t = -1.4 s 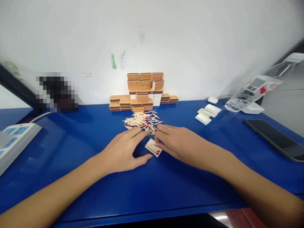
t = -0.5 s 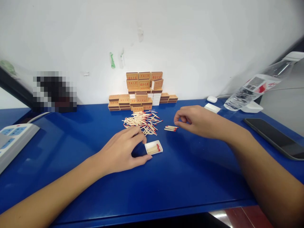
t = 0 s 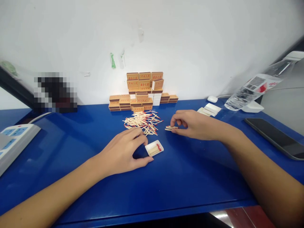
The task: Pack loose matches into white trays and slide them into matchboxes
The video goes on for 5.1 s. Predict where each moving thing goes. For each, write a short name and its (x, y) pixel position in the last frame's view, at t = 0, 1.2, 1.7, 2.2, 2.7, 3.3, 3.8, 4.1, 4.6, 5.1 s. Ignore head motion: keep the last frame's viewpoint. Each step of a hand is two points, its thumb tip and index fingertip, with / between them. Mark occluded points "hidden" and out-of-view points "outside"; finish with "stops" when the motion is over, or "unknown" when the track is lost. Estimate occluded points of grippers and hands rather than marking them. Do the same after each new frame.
white matchbox tray: (154, 148) (154, 148) (154, 149) (154, 149) (153, 149) (155, 149) (154, 149) (154, 150) (155, 150) (158, 154)
small bunch of red-tipped matches: (170, 129) (169, 129) (168, 130) (163, 132) (154, 149) hidden hidden hidden hidden hidden
red-tipped match: hidden (173, 124) (173, 124) (173, 124) (173, 124) (173, 124) (173, 124) (173, 124) (170, 126) (155, 146)
left hand: (151, 158)/(146, 147) (150, 157)/(145, 147) (150, 157)/(145, 147) (150, 157)/(146, 147) (149, 156)/(146, 148) (150, 156)/(149, 145) (150, 156)/(148, 147) (154, 161)/(145, 150) (157, 164)/(147, 150) (156, 164)/(148, 160)
right hand: (172, 130)/(174, 129) (169, 130)/(173, 127) (169, 130)/(174, 130) (168, 136)/(171, 136) (159, 151)/(160, 152) (160, 138)/(163, 141) (158, 141)/(161, 144) (177, 120)/(179, 122) (171, 126)/(173, 128) (157, 146)/(164, 152)

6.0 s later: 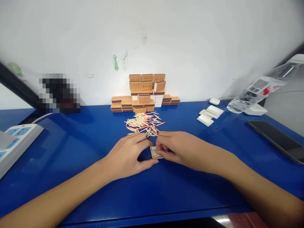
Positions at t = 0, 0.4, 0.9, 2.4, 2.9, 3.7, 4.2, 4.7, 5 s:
left hand: (157, 159)/(152, 150) (161, 172)/(150, 156) (162, 171)/(153, 151) (154, 157)/(152, 148) (162, 169)/(150, 161) (159, 159)/(151, 149) (156, 157)/(152, 147) stops
right hand: (159, 152)/(164, 154) (162, 133)/(162, 133) (156, 131)/(160, 132) (173, 131)/(174, 132) (165, 146)/(169, 151) (171, 133)/(173, 134) (169, 135)/(171, 137) (173, 140)/(176, 140) (175, 137)/(177, 138)

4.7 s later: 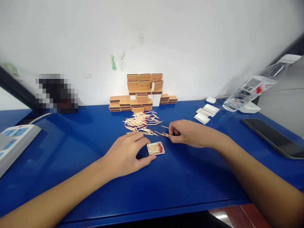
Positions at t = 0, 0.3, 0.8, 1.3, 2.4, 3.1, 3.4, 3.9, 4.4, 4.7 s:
small bunch of red-tipped matches: (166, 134) (168, 134) (167, 134) (170, 135) (155, 148) hidden hidden hidden hidden hidden
right hand: (171, 139)/(173, 139) (172, 135)/(174, 136) (168, 134)/(170, 135) (168, 130)/(171, 133) (159, 147)/(162, 148) (163, 146)/(165, 149) (159, 146)/(161, 149) (165, 138)/(168, 141) (159, 148)/(161, 150) (167, 128)/(169, 132)

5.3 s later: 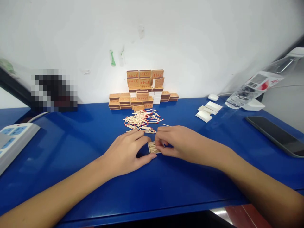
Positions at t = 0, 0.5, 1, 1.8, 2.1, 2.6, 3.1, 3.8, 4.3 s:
red-tipped match: hidden hidden hidden (147, 128) (148, 129) (153, 145) hidden hidden hidden
left hand: (155, 154)/(150, 145) (154, 154)/(149, 146) (156, 155)/(151, 144) (155, 157)/(150, 147) (155, 158)/(149, 148) (154, 154)/(148, 145) (154, 154)/(149, 146) (157, 160)/(148, 147) (162, 173)/(152, 163)
right hand: (159, 146)/(161, 148) (161, 143)/(161, 146) (171, 126)/(173, 125) (153, 130)/(152, 130) (150, 128)/(152, 129) (157, 145)/(160, 147) (155, 143)/(157, 145) (160, 128)/(158, 127) (163, 130)/(164, 133)

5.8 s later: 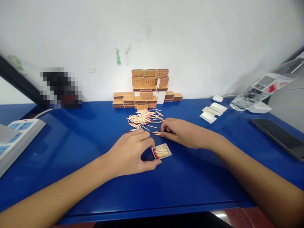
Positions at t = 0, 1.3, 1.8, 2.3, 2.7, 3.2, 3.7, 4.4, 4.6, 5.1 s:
white matchbox tray: (162, 151) (162, 151) (161, 151) (161, 150) (161, 150) (158, 146) stops
small bunch of red-tipped matches: (157, 133) (163, 134) (164, 136) (164, 131) (164, 130) (161, 138) (158, 145) hidden hidden hidden
left hand: (160, 160)/(152, 151) (159, 159)/(152, 150) (159, 158)/(151, 149) (158, 158)/(151, 150) (157, 157)/(152, 148) (153, 151)/(151, 144) stops
right hand: (159, 134)/(164, 136) (164, 135)/(171, 136) (166, 137)/(170, 138) (167, 132)/(170, 133) (167, 132)/(171, 133) (166, 140)/(169, 141) (168, 136)/(169, 136) (164, 144)/(167, 147) (165, 145)/(168, 147) (162, 146)/(167, 148)

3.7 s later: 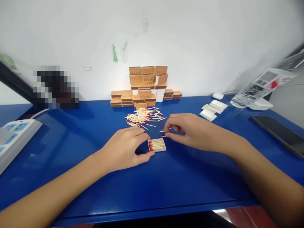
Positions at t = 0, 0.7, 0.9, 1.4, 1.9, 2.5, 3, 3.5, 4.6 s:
right hand: (167, 135)/(168, 135) (163, 143)/(166, 146) (163, 144)/(167, 146) (161, 145)/(166, 147) (159, 145)/(163, 147) (169, 129)/(169, 128) (169, 131)/(171, 131) (166, 128)/(169, 129) (164, 126)/(167, 129)

